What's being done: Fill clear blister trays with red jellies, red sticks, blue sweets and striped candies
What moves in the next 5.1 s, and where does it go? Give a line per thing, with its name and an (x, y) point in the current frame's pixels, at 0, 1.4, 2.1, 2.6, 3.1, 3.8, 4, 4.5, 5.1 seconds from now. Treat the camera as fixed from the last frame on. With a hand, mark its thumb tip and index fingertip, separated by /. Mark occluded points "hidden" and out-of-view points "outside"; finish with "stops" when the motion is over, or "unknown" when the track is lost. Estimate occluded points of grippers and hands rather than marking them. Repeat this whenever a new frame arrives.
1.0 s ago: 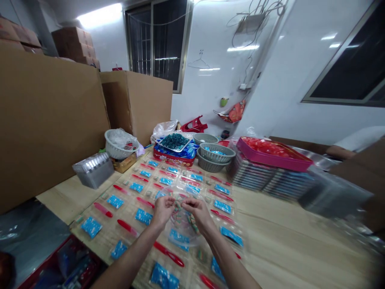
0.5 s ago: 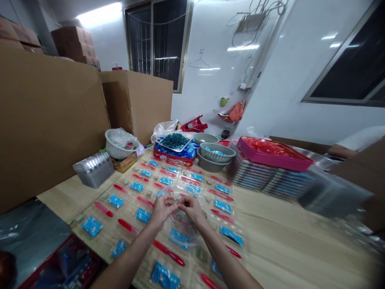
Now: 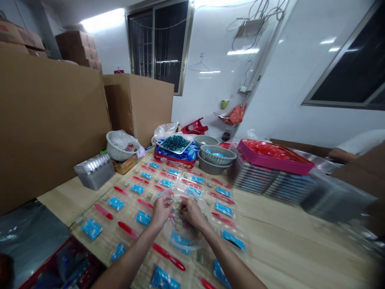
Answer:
small stack of striped candies: hidden (179, 208) (179, 209) (167, 205) (130, 210) (128, 213) (130, 213) hidden hidden
left hand: (173, 207)/(173, 200) (175, 212)/(178, 210) (175, 214)/(179, 212) (167, 212)/(166, 209) (89, 221)/(97, 227) (105, 223)/(109, 227) (108, 224)/(110, 226) (148, 208)/(149, 210) (171, 207)/(175, 213)
right hand: (184, 211)/(181, 211) (183, 213)/(179, 209) (182, 212)/(177, 213) (170, 209)/(169, 210) (128, 212)/(130, 210) (132, 212)/(130, 212) (133, 212)/(131, 213) (177, 200)/(173, 198) (181, 201)/(178, 202)

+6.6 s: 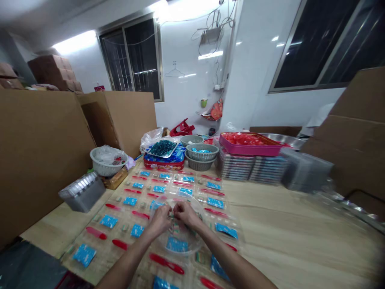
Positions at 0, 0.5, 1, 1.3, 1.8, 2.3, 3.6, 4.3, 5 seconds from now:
small stack of striped candies: (171, 213) (171, 214) (170, 211) (167, 214) (108, 248) (95, 272) (102, 267) stops
left hand: (170, 219)/(173, 215) (168, 218)/(171, 215) (170, 216)/(173, 205) (169, 225)/(169, 208) (64, 256)/(70, 260) (81, 274)/(85, 271) (166, 224)/(170, 219) (164, 226)/(169, 227) (164, 219)/(163, 217)
right hand: (178, 215)/(175, 215) (178, 213)/(174, 215) (176, 214)/(171, 215) (172, 219)/(169, 221) (111, 247)/(114, 244) (100, 263)/(97, 265) (180, 228)/(176, 225) (177, 214)/(173, 211) (169, 206)/(167, 205)

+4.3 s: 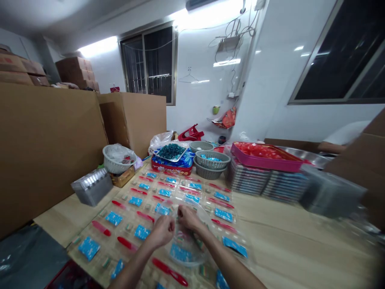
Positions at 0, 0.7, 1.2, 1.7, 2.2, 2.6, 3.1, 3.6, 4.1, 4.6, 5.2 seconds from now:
left hand: (169, 231)/(174, 232) (170, 223)/(169, 221) (171, 219)/(171, 220) (176, 225)/(179, 224) (174, 228)/(178, 224) (177, 227)/(179, 226) (172, 224)/(178, 225) (175, 227)/(179, 227) (176, 229)/(177, 224) (177, 230)/(178, 228) (178, 230)/(181, 230)
right hand: (183, 220)/(179, 217) (174, 211)/(173, 209) (185, 243)/(180, 241) (185, 228)/(183, 225) (188, 227)/(184, 223) (187, 230)/(180, 226) (186, 224)/(180, 225) (187, 226)/(182, 224) (185, 233)/(181, 228) stops

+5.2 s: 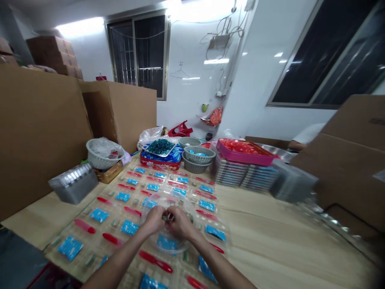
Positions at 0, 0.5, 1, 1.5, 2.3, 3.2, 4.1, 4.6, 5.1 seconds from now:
clear plastic bowl of striped candies: (172, 226) (172, 226) (172, 226) (172, 226) (172, 226) (174, 226) (235, 261) outside outside
small stack of striped candies: (167, 217) (164, 212) (163, 226) (124, 272) (124, 284) hidden hidden hidden hidden
left hand: (165, 221)/(168, 221) (165, 217)/(165, 218) (153, 225)/(151, 220) (106, 254)/(106, 255) (104, 258)/(106, 259) (150, 237)/(147, 237) unknown
right hand: (170, 222)/(166, 218) (168, 215)/(165, 215) (164, 228)/(164, 229) (130, 276)/(124, 282) (127, 278)/(124, 288) (194, 219)/(194, 218) unknown

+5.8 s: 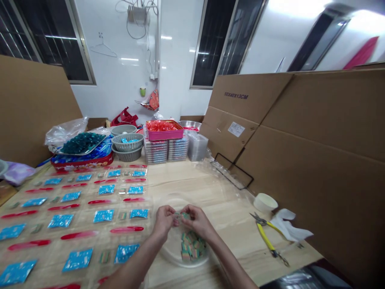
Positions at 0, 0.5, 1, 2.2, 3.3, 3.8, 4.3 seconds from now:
small stack of striped candies: (180, 217) (178, 215) (179, 214) (177, 220) (177, 224) stops
left hand: (179, 215)/(175, 212) (178, 219)/(174, 213) (174, 217)/(171, 211) (172, 223)/(177, 221) (172, 227)/(177, 219) (173, 229)/(176, 224) (173, 227)/(177, 225)
right hand: (180, 219)/(182, 216) (179, 221)/(180, 211) (184, 217)/(183, 212) (182, 224)/(179, 222) (184, 227)/(177, 225) stops

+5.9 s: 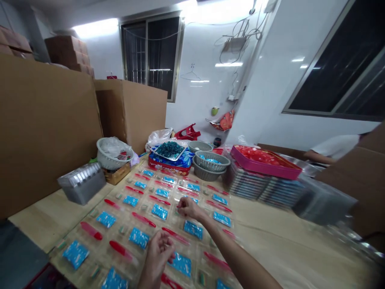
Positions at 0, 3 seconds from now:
left hand: (176, 243)/(169, 238) outside
right hand: (181, 210)/(181, 207) outside

